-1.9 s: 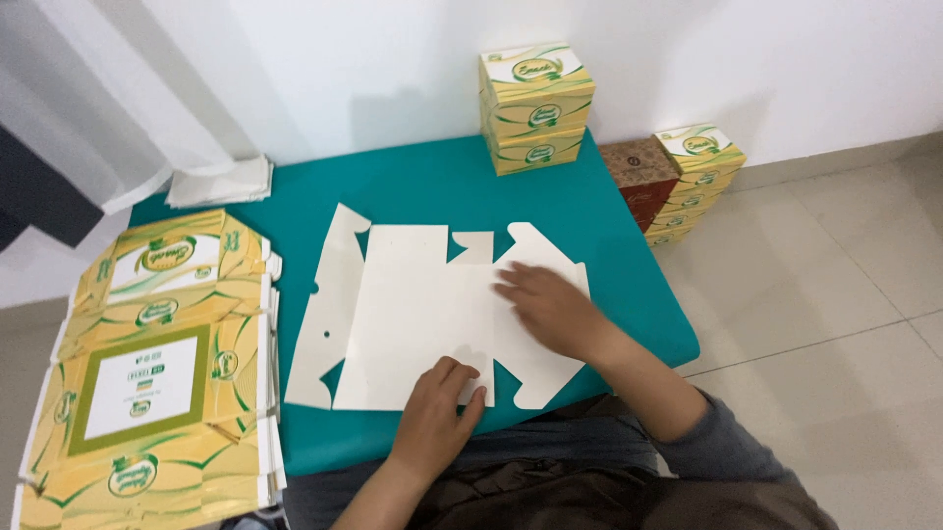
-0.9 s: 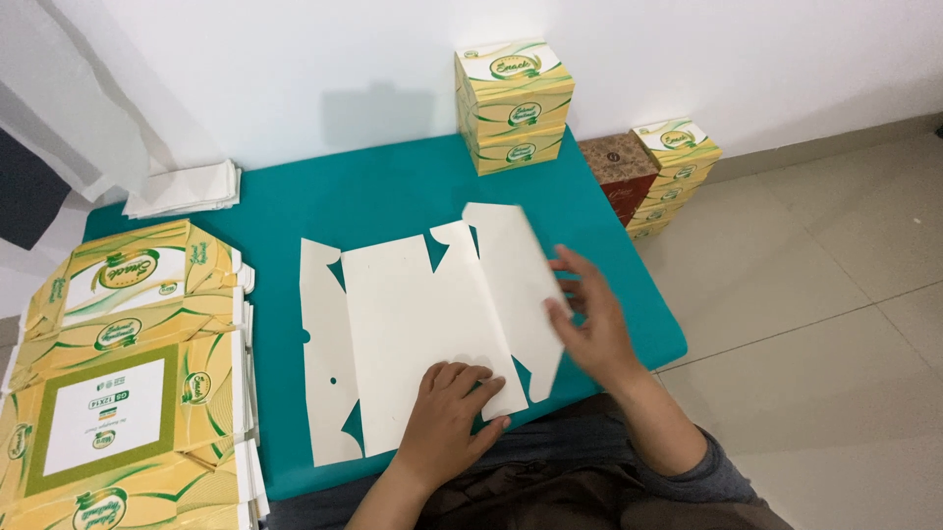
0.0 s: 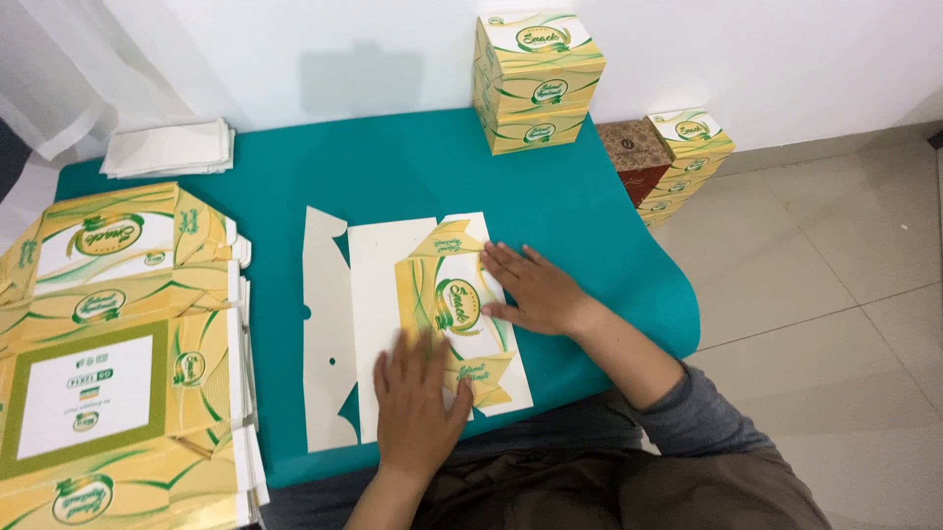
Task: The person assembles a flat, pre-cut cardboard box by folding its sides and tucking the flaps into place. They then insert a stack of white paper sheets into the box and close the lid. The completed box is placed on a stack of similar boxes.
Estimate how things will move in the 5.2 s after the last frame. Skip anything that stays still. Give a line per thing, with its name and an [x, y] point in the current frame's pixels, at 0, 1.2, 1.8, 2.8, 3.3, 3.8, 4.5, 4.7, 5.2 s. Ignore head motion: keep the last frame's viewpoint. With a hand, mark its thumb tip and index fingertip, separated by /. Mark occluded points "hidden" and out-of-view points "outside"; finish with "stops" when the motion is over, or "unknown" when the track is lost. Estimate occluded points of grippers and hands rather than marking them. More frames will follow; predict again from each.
yellow and green cardboard snack box: [420, 324] [441, 314] [439, 317] [439, 311] [447, 276] [465, 297] [448, 312] [449, 309] [435, 311]
left hand: [466, 379]/[446, 339] [460, 407]/[447, 355] [457, 403]/[450, 368] [468, 416]/[443, 352] [421, 335]/[417, 305] [382, 328]/[361, 283] [450, 376]/[432, 322] [403, 375]/[381, 324] [490, 345]/[467, 298]
right hand: [485, 311]/[481, 253] [486, 362]/[471, 331] [498, 358]/[495, 290] [539, 311]/[528, 313] [528, 186]/[533, 185] [550, 323]/[559, 272] [474, 438]/[467, 341] [505, 448]/[489, 374] [502, 449]/[467, 417]

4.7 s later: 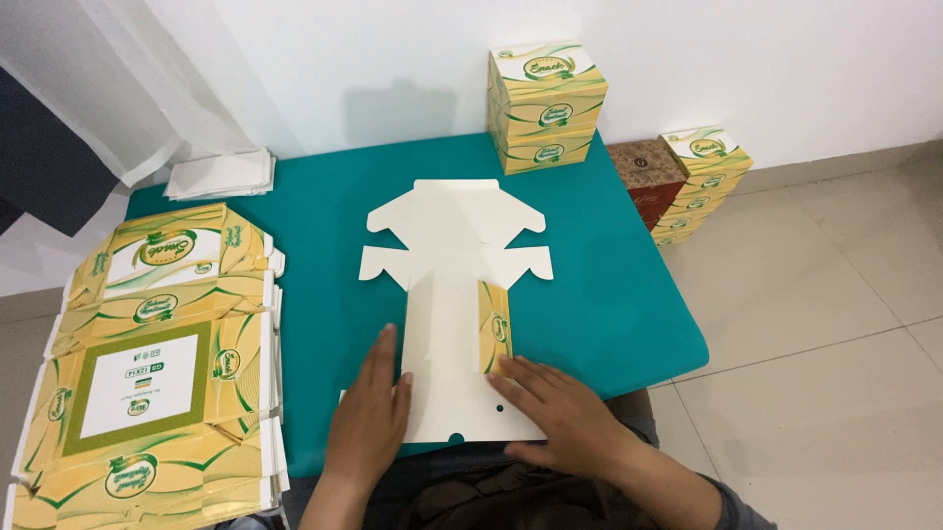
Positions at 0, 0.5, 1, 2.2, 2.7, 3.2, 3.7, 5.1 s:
left hand: [409, 376]/[391, 329] [490, 349]/[470, 306] [481, 359]/[473, 314] [473, 372]/[481, 323] [480, 376]/[480, 324] [473, 383]/[476, 331] [494, 401]/[490, 332] [500, 350]/[517, 334]
right hand: [506, 451]/[490, 378] [503, 452]/[468, 417] [504, 381]/[494, 381] [488, 398]/[486, 397] [499, 357]/[492, 354] [498, 354]/[490, 346] [487, 414]/[483, 396] [534, 369]/[518, 349]

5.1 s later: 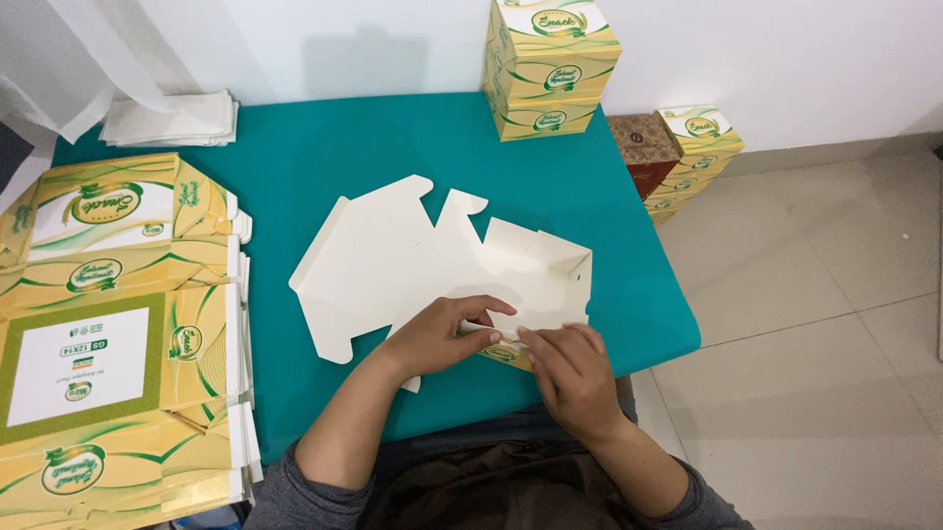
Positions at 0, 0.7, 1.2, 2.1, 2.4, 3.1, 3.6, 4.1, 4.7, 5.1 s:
yellow and green cardboard snack box: [457, 277] [467, 263] [477, 256] [466, 261] [459, 258] [440, 274] [443, 280] [442, 277] [445, 276] [447, 290]
left hand: [499, 332]/[517, 315] [464, 314]/[470, 314] [505, 359]/[490, 313] [432, 344]/[435, 349] [434, 346]/[439, 351] [332, 355]/[359, 348] [395, 362]/[397, 356] [424, 346]/[421, 339] [463, 394]/[466, 356] [408, 359]/[416, 326]
right hand: [535, 354]/[520, 333] [509, 374]/[509, 346] [544, 325]/[545, 268] [483, 311]/[481, 307] [457, 331]/[447, 326] [532, 287]/[504, 288] [476, 393]/[471, 385] [479, 393]/[460, 374] [510, 379]/[505, 324] [512, 415]/[503, 354]

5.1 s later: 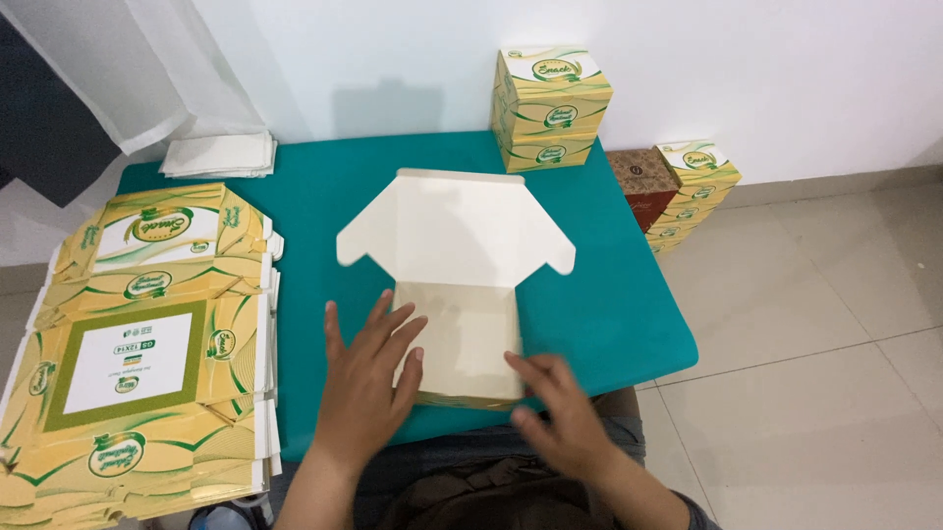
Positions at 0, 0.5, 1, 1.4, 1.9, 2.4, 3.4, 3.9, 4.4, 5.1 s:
yellow and green cardboard snack box: [457, 294] [451, 295] [458, 285] [465, 283] [464, 276] [459, 268] [421, 235] [441, 238] [429, 247] [458, 264]
left hand: [420, 352]/[429, 324] [429, 383]/[449, 372] [423, 369]/[450, 364] [476, 391]/[484, 373] [492, 347]/[509, 328] [505, 339]/[519, 320] [464, 291]/[485, 276] [450, 279]/[469, 263] [491, 305]/[498, 297] [514, 344]/[510, 357]
right hand: [515, 412]/[509, 356] [526, 357]/[526, 313] [481, 343]/[502, 353] [491, 323]/[514, 364] [498, 342]/[505, 368] [504, 301]/[530, 315] [457, 255]/[455, 228] [473, 275]/[475, 254] [501, 310]/[493, 315] [540, 286]/[550, 323]

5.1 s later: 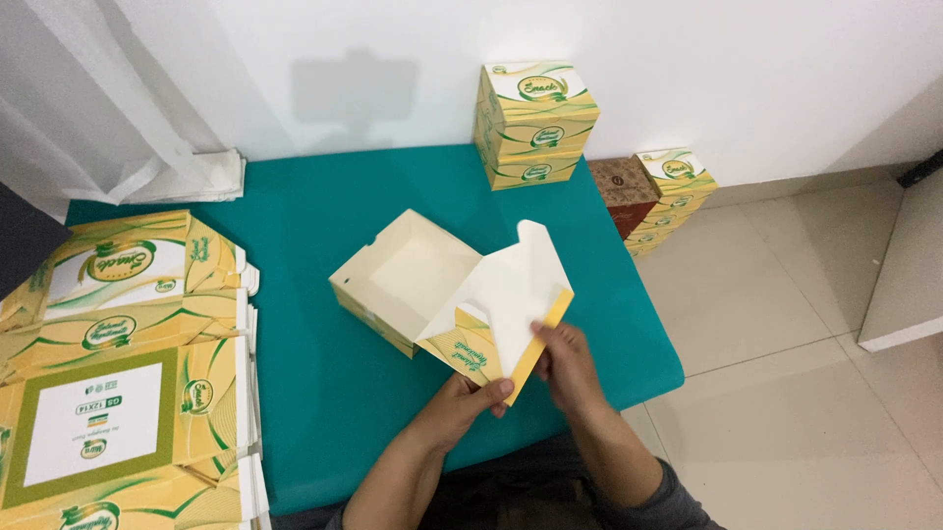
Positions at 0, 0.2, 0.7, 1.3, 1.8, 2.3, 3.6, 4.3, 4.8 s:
yellow and green cardboard snack box: [449, 302] [459, 293] [452, 289] [456, 291] [476, 288] [485, 292] [480, 293] [484, 292] [482, 312]
white paper sheet: hidden hidden hidden hidden hidden hidden [184, 168] [200, 165] [235, 214]
left hand: [510, 384]/[505, 397] [495, 377]/[501, 358] [480, 356]/[481, 376] [485, 364]/[478, 389] [511, 379]/[514, 374] [494, 386]/[489, 382] [216, 189]/[224, 178] [183, 157]/[180, 153] [207, 186]/[221, 174]
right hand: [534, 323]/[545, 360] [566, 306]/[575, 342] [522, 352]/[527, 376] [522, 349]/[525, 374] [505, 350]/[505, 373] [547, 321]/[540, 357] [523, 377]/[516, 365] [523, 377]/[519, 368] [544, 371]/[547, 380]

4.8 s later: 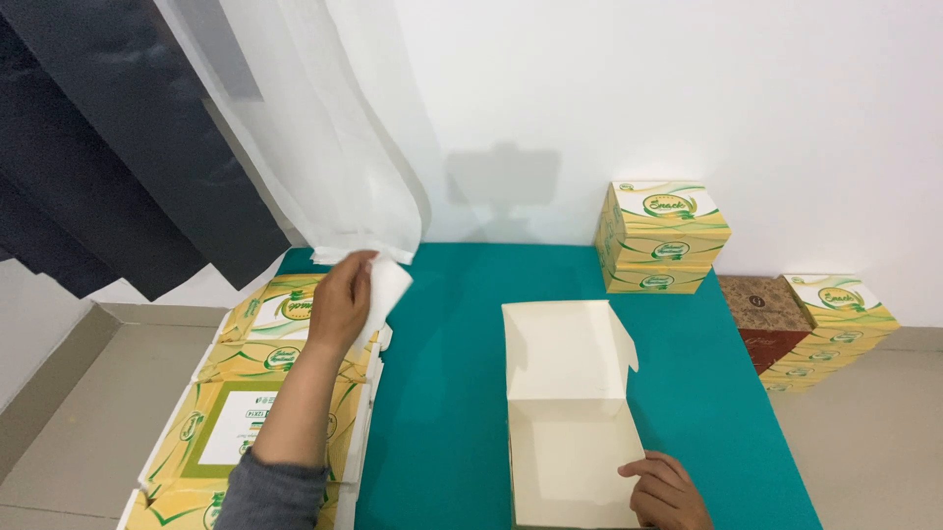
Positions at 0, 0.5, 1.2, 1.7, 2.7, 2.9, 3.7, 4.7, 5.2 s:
yellow and green cardboard snack box: [572, 415] [573, 414] [573, 414] [573, 414] [576, 411] [581, 442] [568, 462] stops
white paper sheet: [380, 291] [539, 433] [574, 474] [568, 468] [577, 482] stops
left hand: [367, 266]/[378, 258] [551, 402]/[568, 374] [526, 464]/[540, 469] [519, 464]/[524, 465] [514, 388]/[500, 331] [510, 454]/[501, 375] [504, 481]/[499, 419] [522, 471]/[514, 422] [517, 462]/[513, 417]
right hand: [629, 500]/[633, 511] [595, 469]/[616, 405] [617, 459]/[611, 461] [601, 471]/[605, 462] [639, 391]/[651, 345] [655, 446]/[654, 398] [634, 486]/[637, 426] [640, 487]/[633, 421] [644, 481]/[637, 423]

